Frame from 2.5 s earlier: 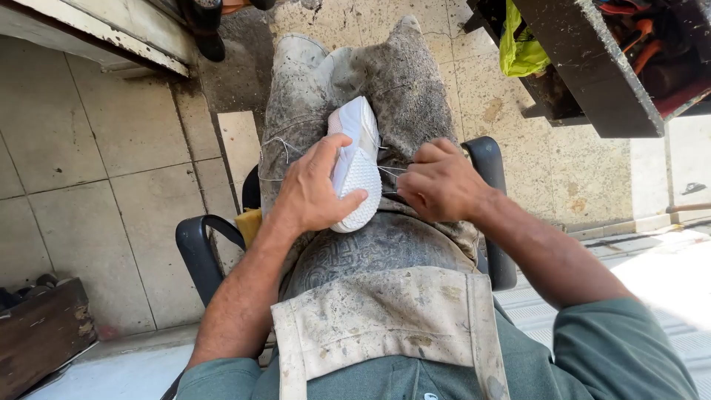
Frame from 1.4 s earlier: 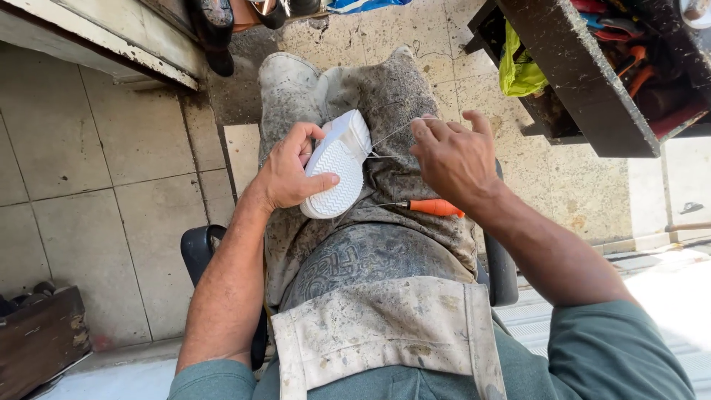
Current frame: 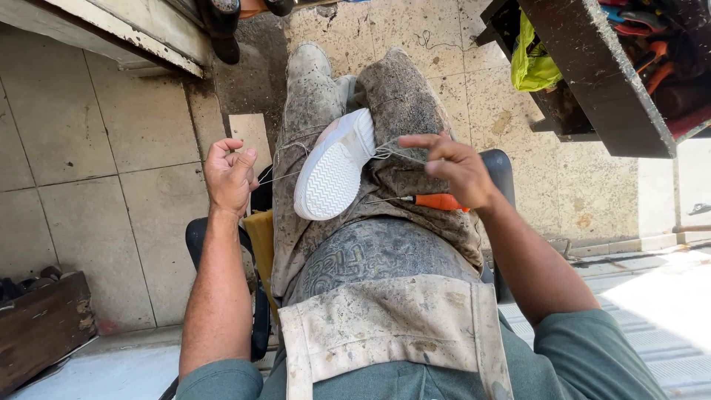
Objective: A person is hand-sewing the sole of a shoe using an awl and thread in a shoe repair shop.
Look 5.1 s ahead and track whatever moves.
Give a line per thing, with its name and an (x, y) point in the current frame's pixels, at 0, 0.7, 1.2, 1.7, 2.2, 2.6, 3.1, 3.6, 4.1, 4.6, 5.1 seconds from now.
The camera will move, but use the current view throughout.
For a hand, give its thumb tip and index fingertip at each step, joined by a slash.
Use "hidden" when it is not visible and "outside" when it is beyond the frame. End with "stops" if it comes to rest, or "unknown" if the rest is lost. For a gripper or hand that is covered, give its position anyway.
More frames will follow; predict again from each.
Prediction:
white-soled knit sneaker: (334, 164) (334, 164) (334, 164) (334, 164) (333, 167) (348, 163) (346, 171) (330, 168) (330, 168) (330, 168) (328, 148)
white sewing thread: (384, 152) (386, 164) (257, 186) (225, 206) (238, 194) (265, 182) (300, 167) (231, 213) (214, 238) (417, 108) (417, 108)
left hand: (252, 149)/(239, 145) (248, 146)/(235, 142) (67, 224)/(48, 220) (26, 271)/(3, 269) (154, 178)/(140, 176) (345, 187)/(328, 149) (287, 201)/(276, 162) (80, 253)/(65, 252) (30, 321)/(8, 322) (268, 212)/(221, 175) (293, 176)/(276, 139)
right hand: (427, 157)/(431, 177) (511, 149)/(515, 153) (404, 196)/(422, 200) (386, 194)/(412, 203) (377, 213)/(382, 220) (349, 223)/(372, 234) (351, 234)/(375, 242) (427, 211)/(418, 232) (384, 199)/(397, 216) (452, 189)/(458, 161) (427, 223)/(424, 193)

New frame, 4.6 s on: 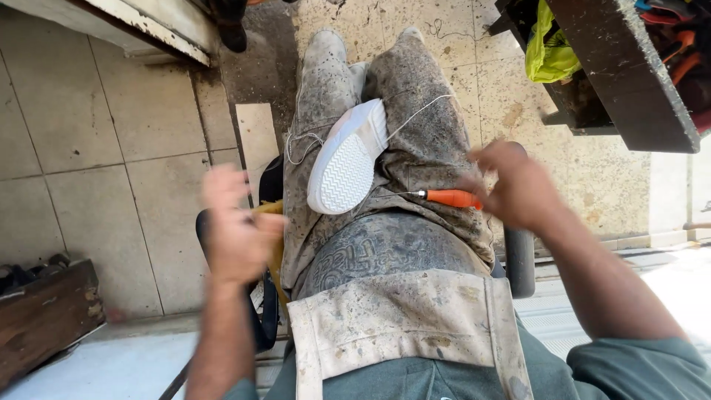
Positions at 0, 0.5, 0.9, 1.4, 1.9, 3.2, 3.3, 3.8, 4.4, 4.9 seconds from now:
white-soled knit sneaker: (347, 157) (338, 142) (336, 142) (337, 143) (336, 144) (334, 145) (335, 145) (348, 164) (385, 169) (393, 166)
orange-handled awl: (446, 198) (442, 193) (398, 187) (395, 184) (384, 191) (336, 185) (338, 184) (410, 199) (546, 233) (543, 236)
left hand: (280, 207)/(233, 168) (303, 171)/(286, 133) (302, 173)/(286, 136) (304, 173)/(287, 136) (306, 174)/(288, 137) (310, 172)/(293, 135) (310, 172)/(293, 135) (271, 178)/(298, 142) (363, 154)/(349, 107) (381, 187)/(376, 113)
right hand: (464, 184)/(470, 156) (439, 218)/(435, 188) (405, 199)/(400, 174) (403, 196)/(399, 171) (403, 200)/(390, 174) (381, 177)/(381, 173) (380, 176)/(380, 172) (426, 186)/(411, 166) (469, 199)/(454, 179) (472, 199)/(457, 184)

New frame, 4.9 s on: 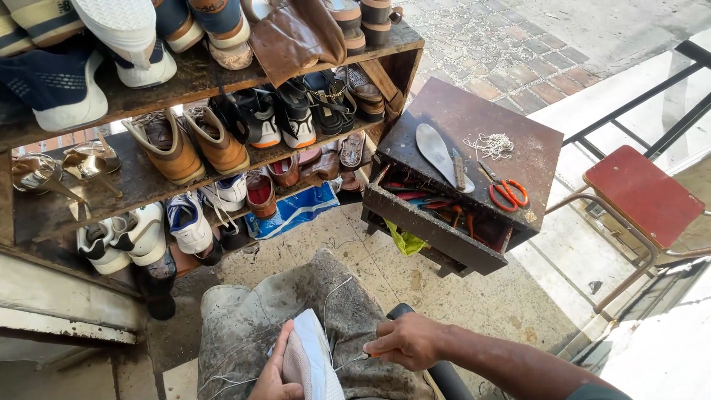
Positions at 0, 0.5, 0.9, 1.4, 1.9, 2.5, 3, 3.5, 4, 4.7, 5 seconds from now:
white-soled knit sneaker: (313, 360) (305, 366) (304, 365) (303, 363) (315, 370) (319, 371) (327, 335) (324, 338) (324, 356) (325, 365) (315, 357)
orange-handled awl: (372, 354) (357, 360) (360, 359) (348, 371) (370, 350) (390, 342) (396, 311) (393, 310) (399, 324) (407, 345) (397, 344)
white sewing thread: (331, 293) (331, 293) (331, 293) (331, 293) (331, 293) (331, 293) (267, 363) (260, 376) (237, 385) (237, 391) (232, 392)
left hand: (308, 384)/(290, 321) (310, 383)/(283, 334) (310, 385)/(283, 336) (310, 388)/(281, 339) (303, 383)/(287, 333) (309, 388)/(293, 336) (249, 363)/(223, 334) (202, 363)/(249, 356) (307, 379)/(275, 323) (322, 380)/(299, 331) (311, 377)/(281, 337)
right hand: (378, 358)/(364, 352) (361, 361)/(348, 357) (364, 364)/(349, 358) (351, 375)/(341, 369) (342, 367)/(344, 368) (344, 368)/(349, 370) (358, 333)/(358, 337) (352, 333)/(360, 337) (364, 342)/(361, 345) (356, 360)/(360, 359) (352, 357)/(355, 354)

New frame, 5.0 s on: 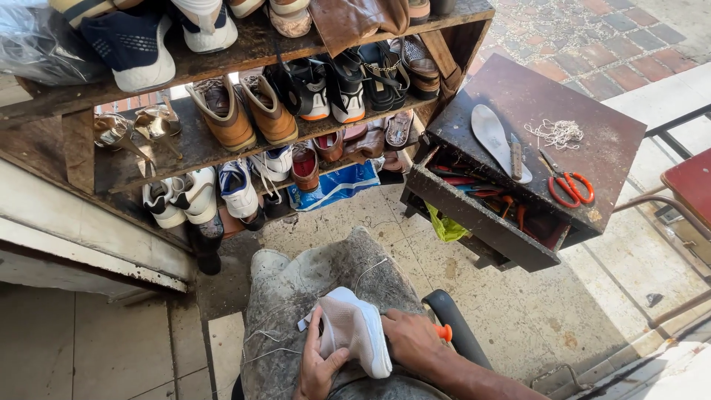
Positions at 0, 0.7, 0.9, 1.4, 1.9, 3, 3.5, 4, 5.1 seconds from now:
white-soled knit sneaker: (352, 331) (348, 352) (347, 349) (318, 332) (293, 297) (284, 297) (284, 297) (294, 285) (289, 287)
orange-handled awl: (435, 331) (430, 332) (443, 320) (412, 325) (357, 338) (368, 341) stops
white sewing thread: (272, 351) (274, 353) (270, 356) (357, 326) (355, 278) (328, 287) (330, 284) (336, 278) (347, 283)
left hand: (346, 349)/(319, 307) (339, 353)/(323, 310) (325, 345)/(301, 315) (318, 354)/(304, 315) (284, 302)/(277, 280) (289, 327)/(279, 324) (251, 320)/(243, 314) (304, 295)/(281, 266) (278, 297)/(265, 267)
right hand: (386, 336)/(389, 334) (367, 356)/(391, 342) (374, 355)/(407, 336) (379, 352)/(386, 330) (370, 350)/(360, 337) (329, 283)/(332, 272) (335, 270)/(336, 260) (356, 265)/(345, 249) (367, 303)/(373, 294)

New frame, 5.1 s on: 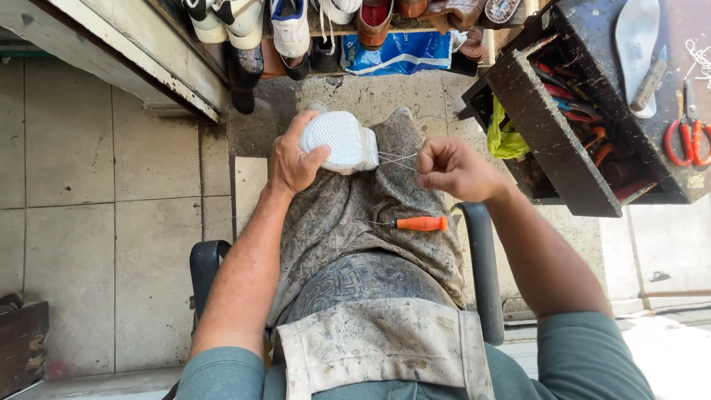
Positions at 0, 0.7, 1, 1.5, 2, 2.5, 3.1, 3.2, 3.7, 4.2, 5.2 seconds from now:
white-soled knit sneaker: (338, 142) (322, 144) (338, 142) (338, 142) (343, 140) (338, 139) (321, 142) (320, 142) (320, 137) (325, 144) (324, 152)
orange-handled awl: (416, 223) (416, 223) (416, 223) (416, 223) (416, 223) (416, 223) (416, 223) (416, 223) (416, 223) (416, 223) (377, 179)
white sewing thread: (397, 160) (355, 153) (380, 150) (294, 160) (375, 146) (298, 169) (266, 196) (267, 196) (265, 174) (392, 112) (392, 112)
left hand: (326, 148)/(319, 112) (314, 148)/(301, 115) (285, 135)/(287, 126) (189, 167)/(173, 164) (328, 167)/(318, 175) (259, 155)/(266, 178) (196, 207)/(199, 234) (191, 210)/(196, 238) (199, 178)/(188, 176) (299, 145)/(281, 119) (287, 165)/(272, 137)
right hand: (415, 185)/(425, 179) (355, 141)/(353, 143) (392, 142)/(387, 149) (405, 155)/(402, 163) (367, 160)/(389, 150) (341, 169)/(377, 145) (330, 169)/(357, 145) (329, 169)/(355, 146) (332, 160)/(349, 141) (426, 190)/(428, 177) (379, 191)/(376, 176)

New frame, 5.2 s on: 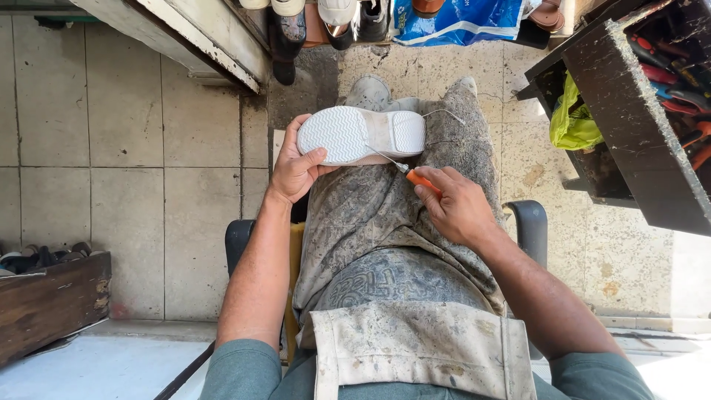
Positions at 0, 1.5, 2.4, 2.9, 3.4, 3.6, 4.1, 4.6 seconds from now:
white-soled knit sneaker: (361, 136) (358, 136) (362, 134) (414, 202) (417, 233) (413, 229) (409, 227) (437, 195)
orange-handled awl: (418, 178) (395, 151) (409, 154) (476, 214) (478, 252) (474, 255) (509, 235) (543, 215)
left hand: (322, 150)/(307, 119) (331, 148)/(313, 114) (330, 149)/(318, 108) (404, 205)/(394, 150) (412, 246)/(407, 181) (411, 227)/(403, 181) (403, 211)/(404, 176) (411, 220)/(409, 149)
right hand: (419, 187)/(416, 170) (405, 153)/(403, 152) (416, 153)/(409, 148) (477, 215)/(454, 203) (470, 239)/(439, 232) (467, 241)/(429, 235) (458, 245)/(421, 236) (465, 200)/(460, 205)

